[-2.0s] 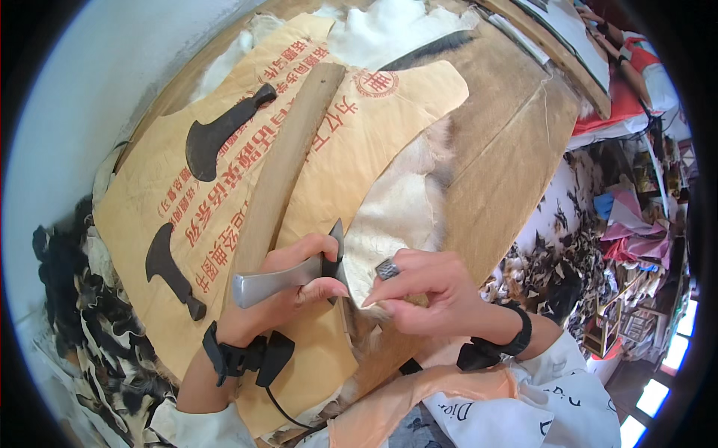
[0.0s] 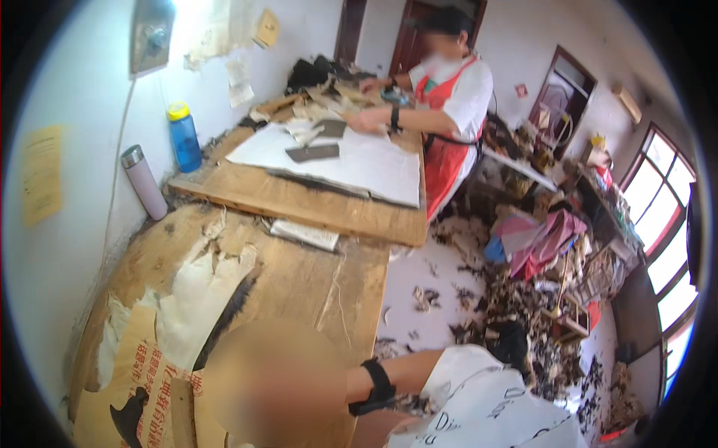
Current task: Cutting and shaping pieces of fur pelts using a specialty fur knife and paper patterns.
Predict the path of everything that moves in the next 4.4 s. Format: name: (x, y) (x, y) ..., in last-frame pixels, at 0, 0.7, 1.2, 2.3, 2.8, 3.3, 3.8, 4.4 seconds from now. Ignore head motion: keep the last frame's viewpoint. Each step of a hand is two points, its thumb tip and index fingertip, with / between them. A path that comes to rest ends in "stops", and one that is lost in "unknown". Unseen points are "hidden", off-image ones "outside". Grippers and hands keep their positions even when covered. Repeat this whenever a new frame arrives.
silver fur knife: hidden (226, 427) (227, 434) outside outside outside outside outside
right hand: (257, 413)/(257, 398) (251, 424)/(248, 410) (240, 441)/(235, 426) outside unknown

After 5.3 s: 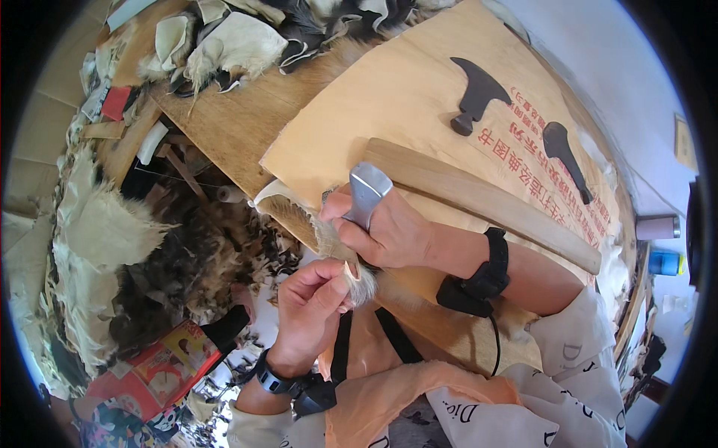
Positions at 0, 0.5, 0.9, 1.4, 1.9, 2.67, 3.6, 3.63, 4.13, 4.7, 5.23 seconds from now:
silver fur knife: (362, 205) (328, 185) (300, 160) (337, 116) (558, 203) (514, 217) (536, 230) (535, 230) (559, 231) (463, 245) (427, 240)
long wooden slat: (491, 202) (491, 202) (491, 202) (491, 202) (491, 202) (497, 207) (511, 214) (510, 214) (511, 216) (510, 195) (510, 195)
long narrow fur strip: (328, 241) (304, 242) (200, 237) (177, 215) hidden hidden hidden hidden hidden hidden hidden
left hand: (340, 280)/(350, 269) (272, 289)/(287, 291) (128, 269)/(131, 248) (100, 210)/(112, 187) (355, 244)/(366, 196) (396, 278)/(424, 261) (379, 196)/(361, 194) (375, 195)/(359, 192) (373, 193)/(376, 174) (463, 271)/(506, 242) (423, 273)/(431, 271)
right hand: (341, 227)/(337, 218) (310, 200)/(299, 192) (284, 179)/(278, 177) (311, 119)/(322, 151) (546, 211)/(550, 193) (506, 232)/(502, 203) (539, 239)/(527, 215) (538, 239)/(526, 215) (554, 237)/(552, 215) (453, 267)/(488, 260) (402, 307)/(426, 297)

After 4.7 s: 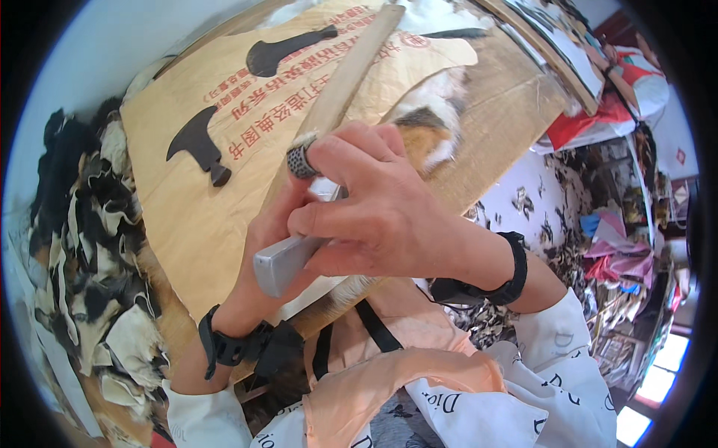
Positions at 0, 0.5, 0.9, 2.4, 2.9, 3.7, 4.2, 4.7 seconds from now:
silver fur knife: (305, 237) (308, 250) (313, 256) (330, 246) (336, 229) (412, 130) (381, 34) (366, 7)
long wooden slat: (333, 103) (333, 103) (333, 103) (333, 103) (333, 103) (333, 103) (332, 86) (327, 59)
small pale fur scrap: (390, 220) (389, 221) (385, 228) (385, 234) (399, 204) hidden hidden hidden
left hand: (339, 230)/(324, 173) (339, 261)/(340, 250) (343, 268)/(343, 256) (365, 282)/(357, 243) (366, 263)/(357, 235) (444, 158)/(436, 137) (399, 124)/(382, 94) (368, 103)/(364, 108)
right hand: (320, 257)/(312, 231) (376, 276)/(369, 255) (378, 281)/(368, 264) (388, 257)/(384, 248) (400, 238)/(396, 221) (431, 137)/(430, 95) (390, 40)/(367, 32) (386, 7)/(359, 8)

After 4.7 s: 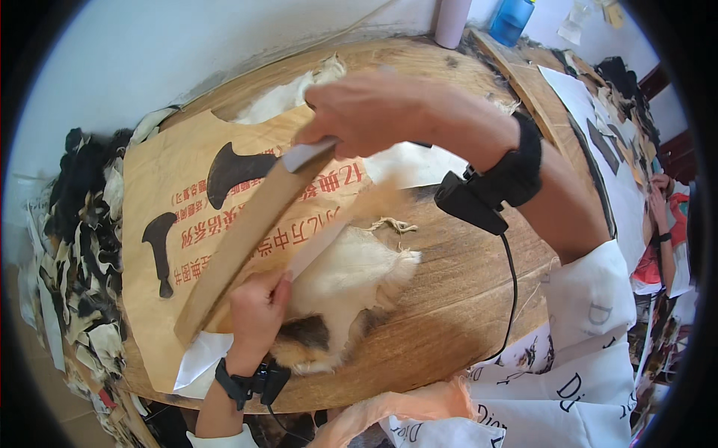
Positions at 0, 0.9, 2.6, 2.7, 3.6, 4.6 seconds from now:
silver fur knife: (320, 149) (327, 167) (242, 309) (241, 307) (262, 281) (293, 243)
long wooden slat: (264, 213) (250, 230) (291, 186) stops
tan paper pattern with red print: (224, 230) (213, 239) (209, 216) stops
cream pelt piece with black and orange fur: (342, 286) (342, 286) (353, 283) (354, 282) (346, 282) (353, 299)
left hand: (288, 279)/(285, 280) (257, 279)/(253, 282) (255, 339)/(268, 312) (254, 339)/(268, 312) (279, 319)/(289, 284) (305, 283)/(317, 249)
right hand: (347, 152)/(314, 147) (335, 174)/(308, 162) (293, 346)/(290, 338) (292, 345)/(290, 338) (315, 334)/(306, 325) (344, 355)/(329, 341)

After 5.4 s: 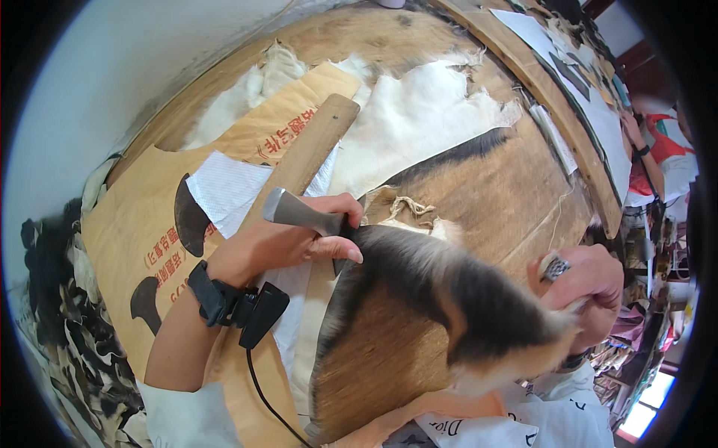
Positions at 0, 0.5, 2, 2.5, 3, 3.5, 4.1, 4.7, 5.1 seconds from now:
silver fur knife: (321, 222) (322, 206) (334, 196) (338, 182) (358, 201) (483, 154) (485, 165) (487, 173) (487, 173)
cream pelt piece with black and orange fur: (466, 297) (487, 268) (413, 319) (413, 319) (413, 319) (422, 315) (402, 325) (407, 315) (424, 309)
left hand: (353, 259)/(346, 225) (366, 234)/(358, 216) (372, 225)/(354, 209) (378, 210)/(361, 197) (410, 226)/(385, 218) (400, 346)/(396, 304) (347, 402)/(337, 403) (394, 367)/(354, 334) (358, 354)/(348, 341)
right hand: (558, 318)/(539, 296) (602, 258)/(587, 245) (374, 192)/(375, 192) (393, 188)/(391, 191) (525, 246)/(530, 208) (463, 167)/(481, 159) (457, 190)/(449, 163) (430, 235)/(430, 226) (460, 222)/(457, 214)

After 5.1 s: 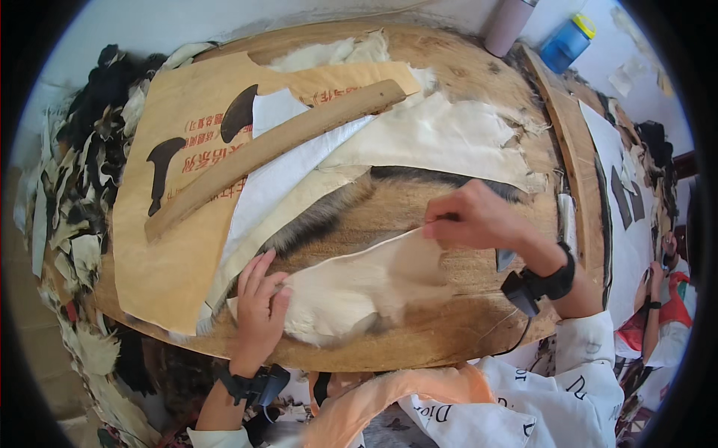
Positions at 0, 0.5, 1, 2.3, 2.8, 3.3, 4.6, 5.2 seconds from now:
silver fur knife: (505, 253) (505, 253) (505, 253) (505, 253) (505, 253) (505, 253) (496, 221) (412, 197)
long wooden slat: (264, 148) (264, 148) (264, 148) (278, 73) (298, 117) (277, 62) (309, 129) (309, 129)
tan paper pattern with red print: (208, 174) (208, 174) (208, 174) (228, 164) (260, 168) (242, 174) (220, 165) (225, 144)
cream pelt piece with black and orange fur: (357, 286) (349, 237) (354, 227) (345, 249) stops
left hand: (285, 288)/(284, 274) (275, 254)/(269, 253) (379, 263)/(368, 208) (263, 207)/(236, 175) (338, 254)/(362, 225) (284, 222)/(287, 208) (264, 98)/(264, 102) (400, 160)/(414, 156)
right hand: (430, 232)/(433, 227) (392, 172)/(398, 165) (389, 170)/(395, 163) (408, 88)/(403, 52) (414, 127)/(409, 92) (435, 98)/(429, 52) (493, 236)/(503, 221) (430, 186)/(426, 173)

